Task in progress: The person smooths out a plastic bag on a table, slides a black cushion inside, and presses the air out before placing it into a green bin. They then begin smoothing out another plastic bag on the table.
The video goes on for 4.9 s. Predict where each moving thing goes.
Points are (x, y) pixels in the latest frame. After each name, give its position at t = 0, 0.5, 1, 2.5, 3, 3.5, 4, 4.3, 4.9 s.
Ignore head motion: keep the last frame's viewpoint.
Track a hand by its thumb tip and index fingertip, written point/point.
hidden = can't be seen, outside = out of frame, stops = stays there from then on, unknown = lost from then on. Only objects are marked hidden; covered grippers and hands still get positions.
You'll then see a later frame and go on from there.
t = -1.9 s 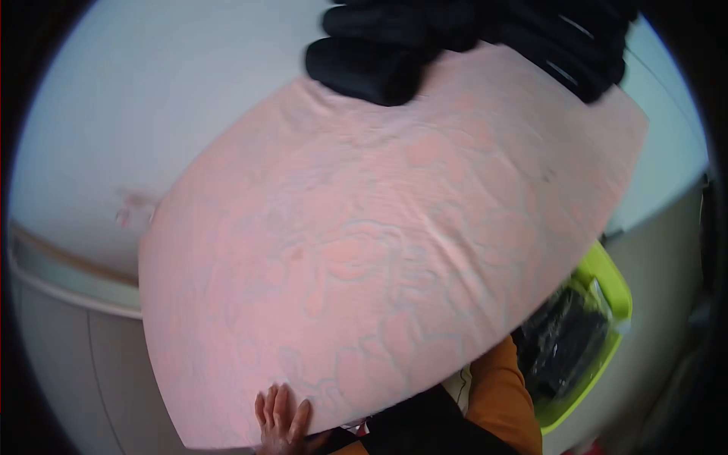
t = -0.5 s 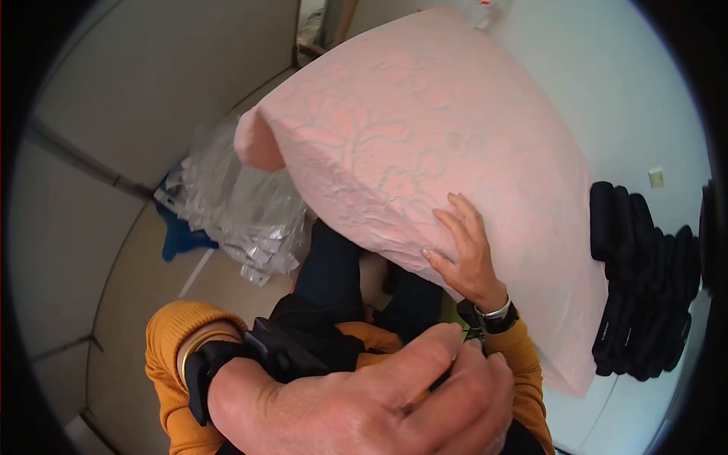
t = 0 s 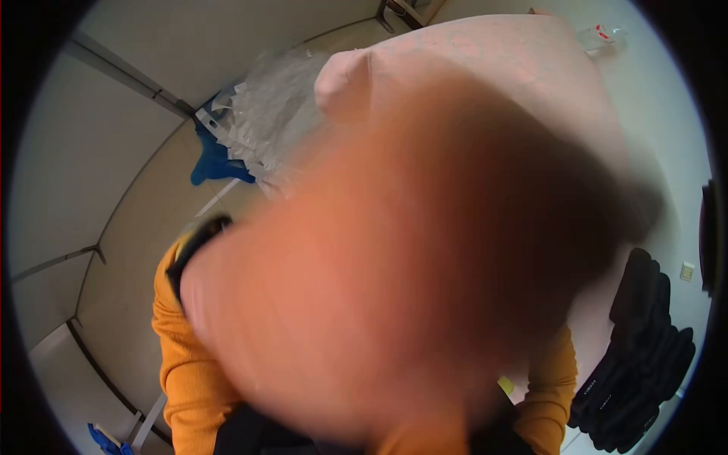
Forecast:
clear plastic bag with white handle strip: hidden hidden hidden hidden (315, 162) (365, 234) (586, 250) (566, 235) (566, 263)
left hand: (565, 325)/(566, 241) (327, 199)/(326, 191) (336, 197)/(332, 184) (335, 202)/(326, 185) (313, 185)/(316, 183) (347, 381)/(404, 233) (562, 352)/(607, 322) (539, 282)/(563, 251) (536, 271)/(561, 244)
right hand: (484, 244)/(512, 183) (494, 240)/(512, 180) (487, 240)/(511, 187) (479, 235)/(506, 190) (494, 237)/(511, 175) (416, 324)/(478, 246) (601, 318)/(601, 305) (599, 331)/(610, 325) (539, 319)/(567, 308)

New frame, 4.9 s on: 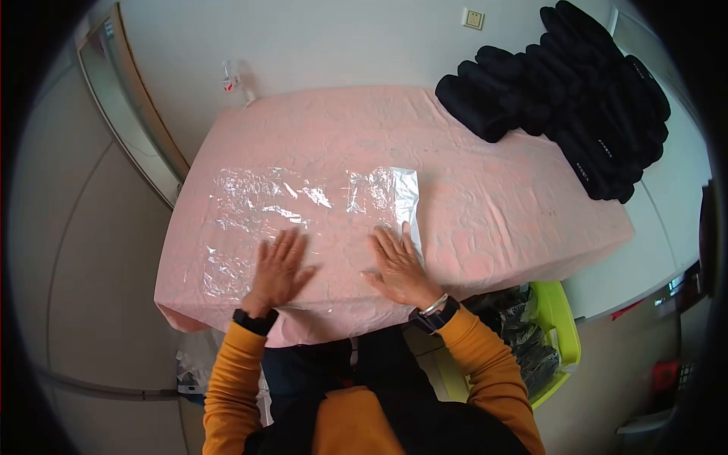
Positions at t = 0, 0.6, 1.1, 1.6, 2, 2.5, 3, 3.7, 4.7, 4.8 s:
clear plastic bag with white handle strip: (313, 237) (310, 232) (323, 227) (338, 230) (329, 233) (334, 232) (329, 228) (314, 235) (361, 205) (359, 206)
left hand: (308, 269)/(299, 236) (232, 264)/(217, 240) (237, 264)/(229, 240) (243, 269)/(235, 241) (243, 267)/(235, 243) (332, 321)/(332, 278) (334, 305)/(324, 261) (239, 279)/(216, 247) (319, 311)/(322, 270) (313, 311)/(318, 270)
right hand: (367, 275)/(376, 236) (384, 267)/(390, 228) (398, 263)/(405, 233) (397, 262)/(405, 242) (399, 259)/(404, 243) (401, 260)/(408, 246) (385, 291)/(390, 245) (395, 295)/(396, 252) (383, 294)/(396, 248) (400, 296)/(416, 247)

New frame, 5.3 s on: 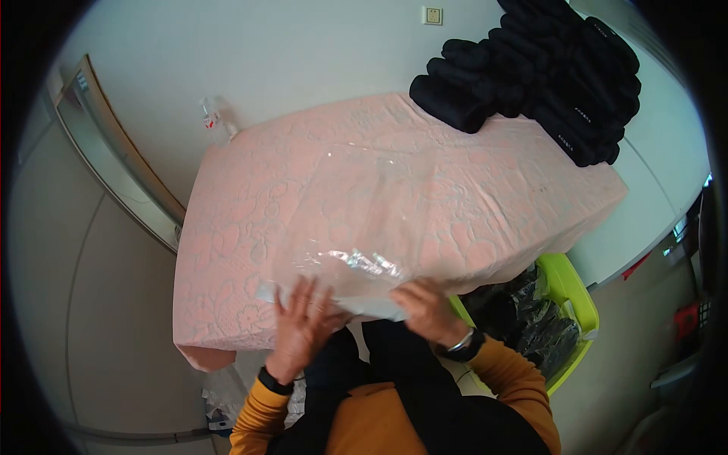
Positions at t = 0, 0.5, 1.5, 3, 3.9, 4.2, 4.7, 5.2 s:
clear plastic bag with white handle strip: (355, 225) (345, 239) (335, 239) (347, 243) (354, 247) (357, 246) (352, 242) (346, 235)
left hand: (329, 320)/(329, 286) (306, 336)/(311, 326) (215, 313)/(215, 301) (352, 296)/(336, 262) (268, 289)/(247, 262) (336, 270)/(326, 238) (277, 280)/(258, 246) (309, 268)/(292, 218)
right hand: (405, 302)/(395, 294) (372, 302)/(363, 295) (409, 278)/(409, 255) (366, 280)/(364, 252) (394, 261)/(396, 228) (359, 271)/(365, 233) (419, 239)/(429, 207) (345, 226)/(349, 195)

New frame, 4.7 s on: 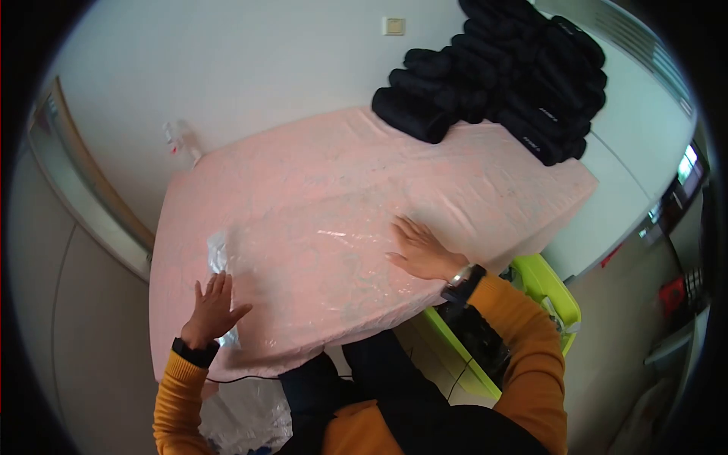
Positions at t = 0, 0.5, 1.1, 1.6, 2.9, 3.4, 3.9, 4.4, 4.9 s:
clear plastic bag with white handle strip: (318, 267) (313, 259) (329, 263) (339, 265) (327, 260) (325, 262) (315, 262) (306, 262) (306, 267)
left hand: (249, 311)/(226, 277) (279, 295)/(258, 246) (271, 286)/(270, 239) (306, 344)/(317, 310) (238, 310)/(234, 286) (249, 309)/(240, 282) (274, 336)/(264, 308) (283, 335)/(283, 320) (275, 325)/(276, 317)
right hand: (387, 258)/(395, 224) (311, 251)/(313, 218) (386, 235)/(398, 217) (404, 267)/(404, 254) (401, 265)/(404, 261) (396, 271)/(400, 268) (389, 308)/(392, 286) (391, 306)/(388, 287) (336, 369)/(321, 343)

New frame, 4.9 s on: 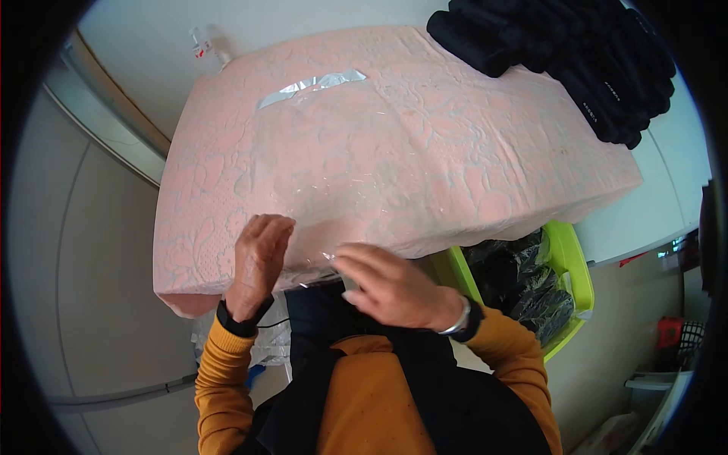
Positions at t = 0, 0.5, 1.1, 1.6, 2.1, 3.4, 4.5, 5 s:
clear plastic bag with white handle strip: (336, 168) (324, 163) (325, 158) (336, 159) (332, 150) (343, 147) (376, 205) (378, 182)
left hand: (288, 234)/(291, 225) (344, 276)/(351, 257) (307, 235)/(284, 201) (329, 236)/(312, 198) (305, 228)/(284, 196) (318, 225)/(307, 194) (274, 239)/(300, 233) (288, 255)/(289, 225)
right hand: (350, 296)/(339, 262) (357, 236)/(362, 195) (365, 238)/(372, 190) (348, 233)/(359, 190) (364, 233)/(375, 190) (358, 232)/(370, 188) (379, 317)/(362, 288) (408, 234)/(413, 199)

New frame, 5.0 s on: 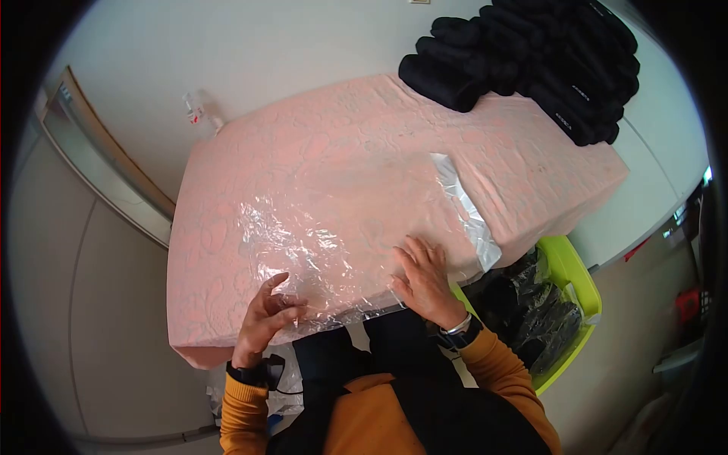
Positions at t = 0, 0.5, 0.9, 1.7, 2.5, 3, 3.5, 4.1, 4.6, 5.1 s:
clear plastic bag with white handle strip: (364, 237) (321, 227) (310, 236) (314, 237) (309, 230) (315, 230) (322, 224) (325, 225) (325, 232) (330, 235)
left hand: (291, 308)/(291, 282) (241, 285)/(225, 264) (379, 283)/(363, 242) (274, 287)/(250, 262) (276, 255)/(250, 230) (345, 217)/(327, 182) (309, 211)/(293, 186) (318, 240)/(308, 207) (294, 249)/(282, 219) (312, 275)/(300, 238)
right hand: (398, 278)/(398, 247) (400, 266)/(399, 237) (382, 272)/(383, 235) (430, 245)/(433, 209) (396, 266)/(398, 224) (366, 198)/(358, 160) (356, 198)/(360, 172) (349, 236)/(350, 194) (394, 271)/(397, 228) (400, 270)/(405, 228)

